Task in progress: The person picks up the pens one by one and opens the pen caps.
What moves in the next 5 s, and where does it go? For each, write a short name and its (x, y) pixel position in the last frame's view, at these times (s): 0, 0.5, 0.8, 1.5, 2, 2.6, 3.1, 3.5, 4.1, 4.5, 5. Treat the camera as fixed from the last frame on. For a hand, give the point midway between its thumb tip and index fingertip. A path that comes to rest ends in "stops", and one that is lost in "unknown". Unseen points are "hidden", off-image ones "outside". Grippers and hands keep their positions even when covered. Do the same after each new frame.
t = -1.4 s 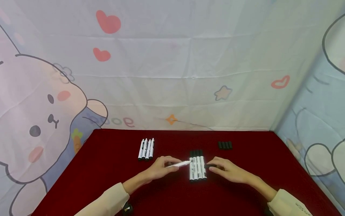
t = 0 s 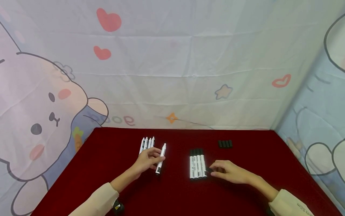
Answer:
white marker pen: (161, 159) (154, 154) (149, 152) (139, 147) stops
left hand: (163, 152) (157, 148) (151, 145) (141, 141) (139, 140) (140, 141) (141, 141) (142, 141) (141, 141) (145, 143) (152, 144)

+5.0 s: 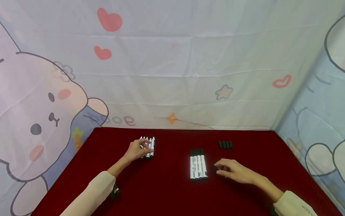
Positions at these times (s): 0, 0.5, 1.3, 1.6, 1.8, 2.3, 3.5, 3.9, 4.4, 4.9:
black pen cap: (215, 168) (220, 160) (227, 145) (229, 143) (230, 141) (235, 143) (233, 144) stops
white marker pen: (192, 168) (192, 168) (192, 168) (192, 168) (192, 168) (192, 168) (187, 169) (179, 169) (175, 161) (181, 157)
black pen cap: (191, 153) (191, 153) (191, 153) (191, 153) (191, 153) (191, 153) (191, 154) (187, 156) (189, 164) (198, 159)
left hand: (152, 144) (159, 145) (176, 154) (180, 156) (184, 157) (189, 158) (187, 160) (180, 161) (174, 154) (181, 151)
right hand: (212, 166) (217, 158) (223, 144) (225, 140) (226, 139) (230, 140) (229, 141) (231, 141) (226, 145) (207, 152)

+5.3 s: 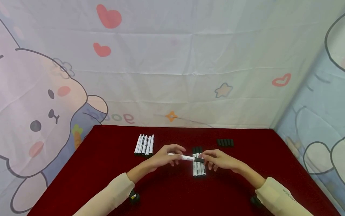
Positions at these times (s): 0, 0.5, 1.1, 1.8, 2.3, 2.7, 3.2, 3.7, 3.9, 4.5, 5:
white marker pen: (182, 157) (182, 161) (182, 164) (183, 166) (186, 167) (186, 166) (184, 164) (183, 157) (184, 157) (183, 152) (181, 145)
black pen cap: (199, 160) (197, 162) (196, 164) hidden hidden hidden (198, 163) (196, 157) (196, 158) (195, 151) (209, 143)
left hand: (182, 151) (182, 156) (186, 162) (188, 164) (191, 164) (190, 164) (188, 162) (188, 155) (187, 155) (187, 150) (180, 143)
right hand: (198, 154) (197, 160) (195, 163) (192, 166) (196, 165) (196, 164) (194, 162) (193, 157) (193, 157) (193, 151) (206, 143)

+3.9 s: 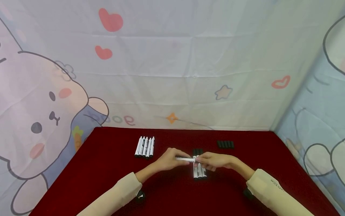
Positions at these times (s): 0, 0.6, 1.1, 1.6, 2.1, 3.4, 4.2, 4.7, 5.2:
white marker pen: (184, 159) (183, 153) (182, 146) (181, 148) (173, 151) (152, 147) (140, 144) (136, 145) (136, 146)
black pen cap: (197, 160) (196, 153) (209, 145) (206, 150) (208, 152) (209, 158) (208, 161) (209, 164) (209, 165)
left hand: (188, 157) (187, 151) (181, 145) (179, 146) (173, 145) (152, 141) (142, 138) (139, 140) (138, 142)
right hand: (194, 159) (193, 153) (207, 145) (202, 150) (205, 152) (206, 156) (206, 158) (205, 161) (206, 162)

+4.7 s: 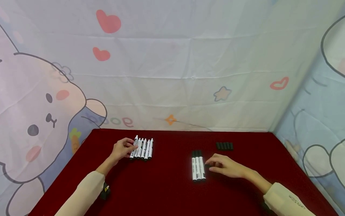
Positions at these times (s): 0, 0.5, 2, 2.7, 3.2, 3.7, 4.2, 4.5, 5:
black pen cap: (208, 166) (208, 167) (211, 166) (215, 165) (219, 163) (225, 157) (230, 151) (232, 147) (236, 143)
left hand: (137, 142) (137, 144) (138, 141) (144, 144) (149, 146) (154, 148) (159, 153) (163, 155) (168, 157)
right hand: (204, 163) (205, 164) (207, 164) (211, 162) (215, 161) (221, 155) (225, 150) (227, 145) (231, 141)

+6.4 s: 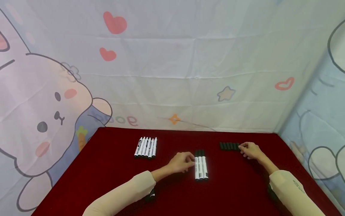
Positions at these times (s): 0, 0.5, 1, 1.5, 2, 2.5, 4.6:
white marker pen: (197, 169) (197, 168) (196, 169) (186, 166) (183, 160) (188, 167) (179, 156)
black pen cap: (196, 154) (197, 153) (196, 154) (197, 156) (197, 155) (204, 172) (222, 153)
left hand: (192, 159) (195, 158) (194, 159) (187, 158) (184, 156) (188, 162) (181, 153)
right hand: (235, 144) (235, 146) (228, 150) (220, 153) (214, 156) (203, 159) (216, 155)

